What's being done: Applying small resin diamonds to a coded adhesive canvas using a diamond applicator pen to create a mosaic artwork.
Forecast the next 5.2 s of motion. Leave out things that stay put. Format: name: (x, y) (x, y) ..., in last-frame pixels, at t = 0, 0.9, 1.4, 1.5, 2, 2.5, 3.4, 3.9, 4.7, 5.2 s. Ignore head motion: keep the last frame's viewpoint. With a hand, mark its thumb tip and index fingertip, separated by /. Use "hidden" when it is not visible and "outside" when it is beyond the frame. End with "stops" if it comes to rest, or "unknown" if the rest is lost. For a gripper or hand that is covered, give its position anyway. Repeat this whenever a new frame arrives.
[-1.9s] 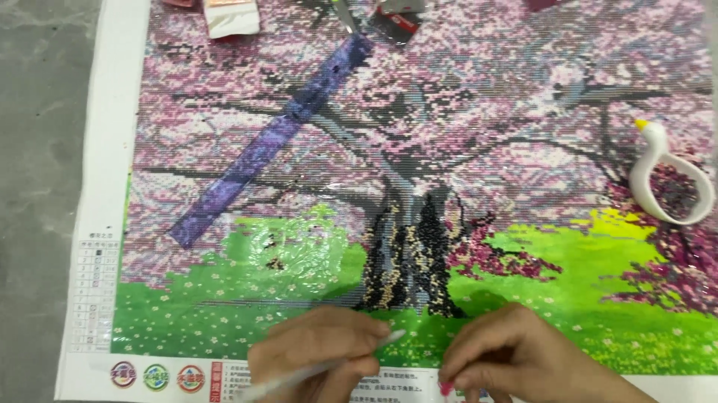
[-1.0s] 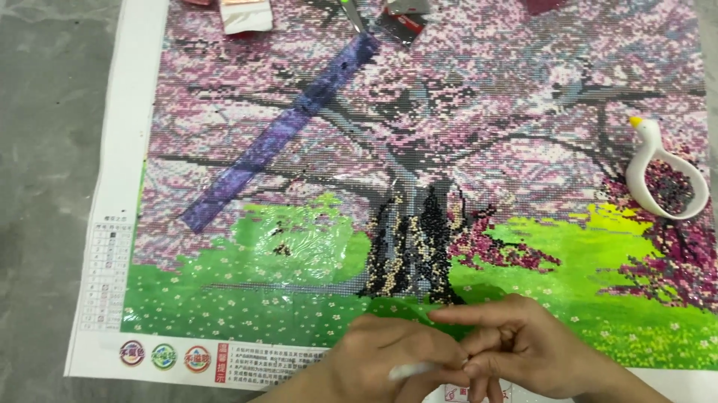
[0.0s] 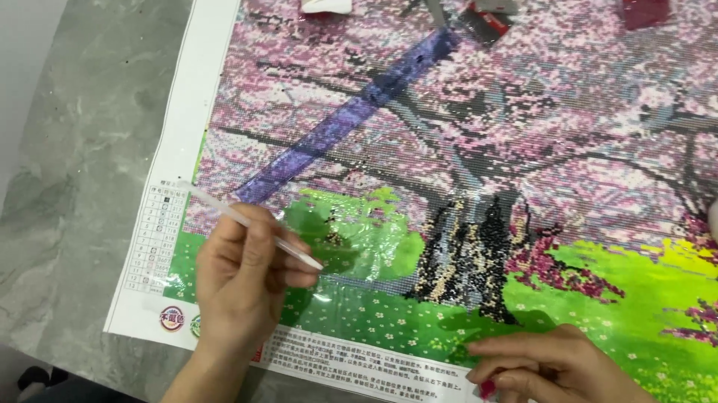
translucent white applicator pen: (252, 225) (278, 241) (268, 232) (254, 223) (311, 255) (395, 288) (261, 200) (290, 213) (263, 183) (287, 192)
left hand: (261, 227)/(277, 232) (315, 241)/(308, 231) (305, 235)/(304, 228) (296, 229)/(297, 226) (335, 268)/(342, 268) (440, 315)/(437, 313) (307, 212)/(304, 209) (314, 220)/(310, 219) (299, 202)/(305, 204) (320, 203)/(320, 199)
right hand: (499, 378)/(469, 349) (501, 377)/(476, 349) (499, 376)/(474, 354) (499, 376)/(473, 354) (500, 376)/(471, 363) (501, 376)/(475, 371) (500, 374)/(483, 373) (489, 374)/(481, 378) stops

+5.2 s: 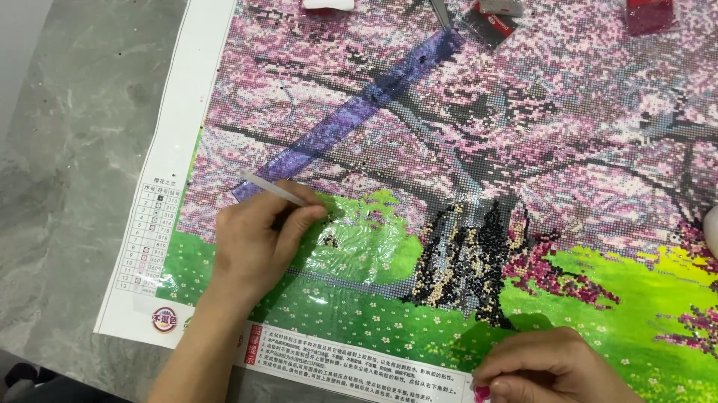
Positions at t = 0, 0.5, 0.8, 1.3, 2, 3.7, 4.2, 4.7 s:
translucent white applicator pen: (285, 195) (265, 184) (292, 195) (260, 182) (256, 182) (291, 198) (298, 197) (272, 191)
left hand: (318, 207)/(319, 203) (307, 198)/(312, 200) (323, 207)/(324, 202) (301, 193)/(305, 192) (301, 192)/(307, 191) (325, 206)/(324, 203) (328, 209)/(328, 203) (322, 211)/(329, 207)

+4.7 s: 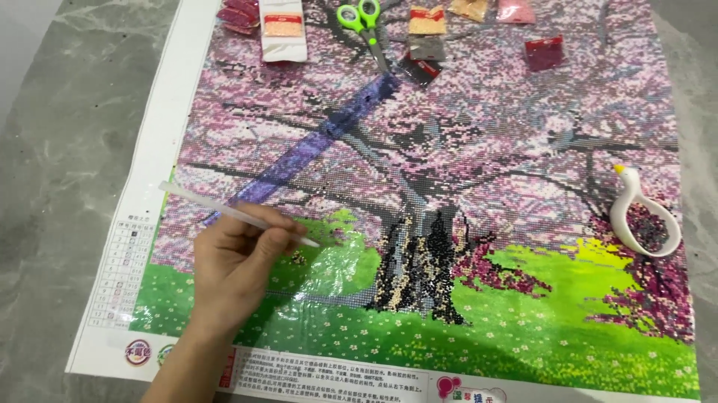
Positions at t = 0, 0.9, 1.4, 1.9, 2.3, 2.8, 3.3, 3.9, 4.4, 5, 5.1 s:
translucent white applicator pen: (239, 215) (364, 289) (348, 268) (363, 286) (364, 294) (339, 268) (356, 294) (356, 311) (367, 342) (354, 289) (352, 286)
left hand: (285, 229)/(291, 225) (390, 316)/(388, 313) (378, 293)/(376, 292) (381, 297)/(377, 301) (384, 299)/(379, 306) (374, 291)/(374, 293) (400, 316)/(389, 306) (402, 332)/(389, 322) (412, 347)/(403, 338) (398, 297)/(385, 297) (400, 293)/(386, 293)

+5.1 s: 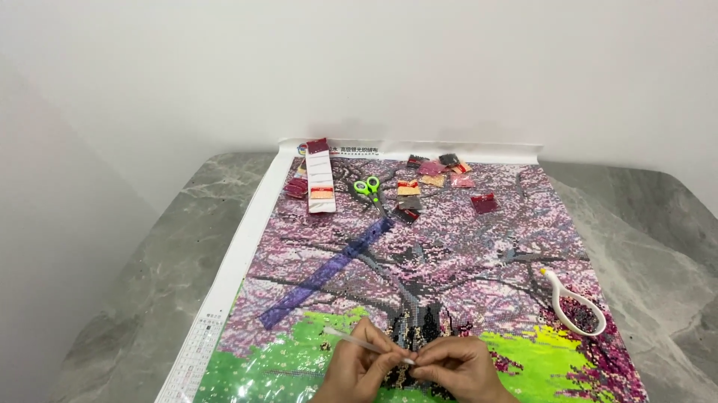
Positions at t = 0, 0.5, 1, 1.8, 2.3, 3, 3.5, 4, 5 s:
translucent white applicator pen: (368, 346) (355, 332) (356, 351) (374, 375) (285, 336) (290, 332) (292, 327) (320, 306) (309, 309)
left hand: (400, 350)/(391, 351) (380, 338)/(371, 338) (383, 359)/(367, 354) (394, 376)/(395, 373) (312, 340)/(308, 335) (317, 337)/(311, 333) (319, 334)/(314, 329) (338, 313)/(336, 309) (329, 315)/(324, 312)
right hand: (415, 371)/(414, 363) (432, 347)/(427, 343) (431, 353)/(429, 365) (461, 319)/(456, 339) (471, 305)/(464, 319) (468, 305)/(460, 318) (464, 310)/(457, 320) (460, 318)/(452, 320) (454, 320)/(448, 321)

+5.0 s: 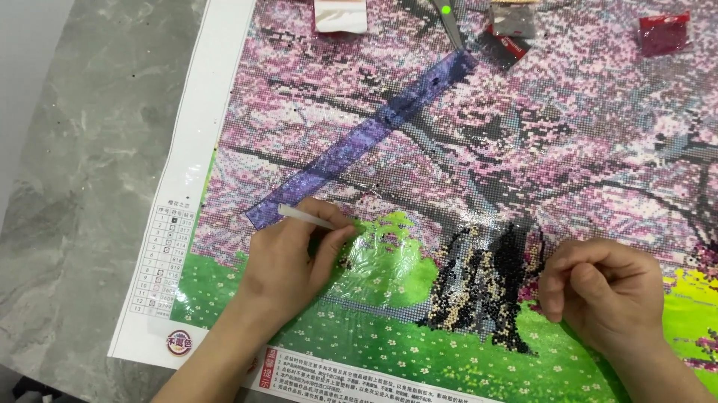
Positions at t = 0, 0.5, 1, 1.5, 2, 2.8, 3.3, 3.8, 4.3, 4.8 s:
translucent white applicator pen: (317, 221) (321, 229) (345, 245) (329, 241) (459, 293) outside outside outside outside outside
left hand: (350, 232)/(343, 225) (360, 246)/(355, 237) (372, 259)/(366, 247) (376, 260)/(369, 248) (531, 344)/(509, 320) outside outside outside outside outside
right hand: (572, 273)/(554, 268) (571, 270)/(553, 267) (572, 271)/(552, 267) (571, 271)/(554, 267) (589, 294)/(596, 283) outside outside outside (700, 380)/(655, 365) (668, 369)/(635, 351)

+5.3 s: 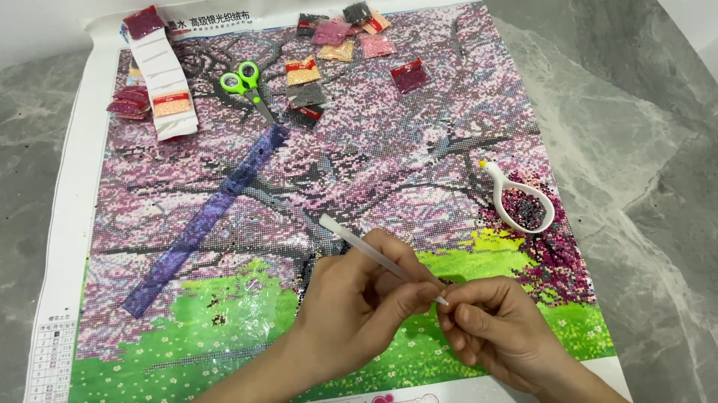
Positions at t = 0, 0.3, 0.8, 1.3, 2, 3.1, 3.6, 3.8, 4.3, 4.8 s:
translucent white applicator pen: (384, 261) (389, 272) (388, 267) (291, 239) (328, 248) (337, 251) (339, 253) (338, 253) (332, 268) (374, 315)
left hand: (432, 287)/(420, 280) (432, 296)/(425, 289) (431, 294)/(424, 287) (350, 256)/(336, 250) (355, 261)/(349, 253) (360, 264)/(353, 252) (361, 265)/(353, 252) (360, 265)/(353, 252) (369, 282)/(366, 276) (397, 325)/(392, 316)
right hand: (457, 312)/(441, 308) (452, 315)/(431, 307) (452, 314)/(429, 306) (421, 322)/(416, 305) (390, 339)/(387, 321) (391, 340)/(387, 323) (390, 339)/(387, 324) (390, 339)/(387, 324) (393, 339)/(389, 317) (401, 337)/(395, 303)

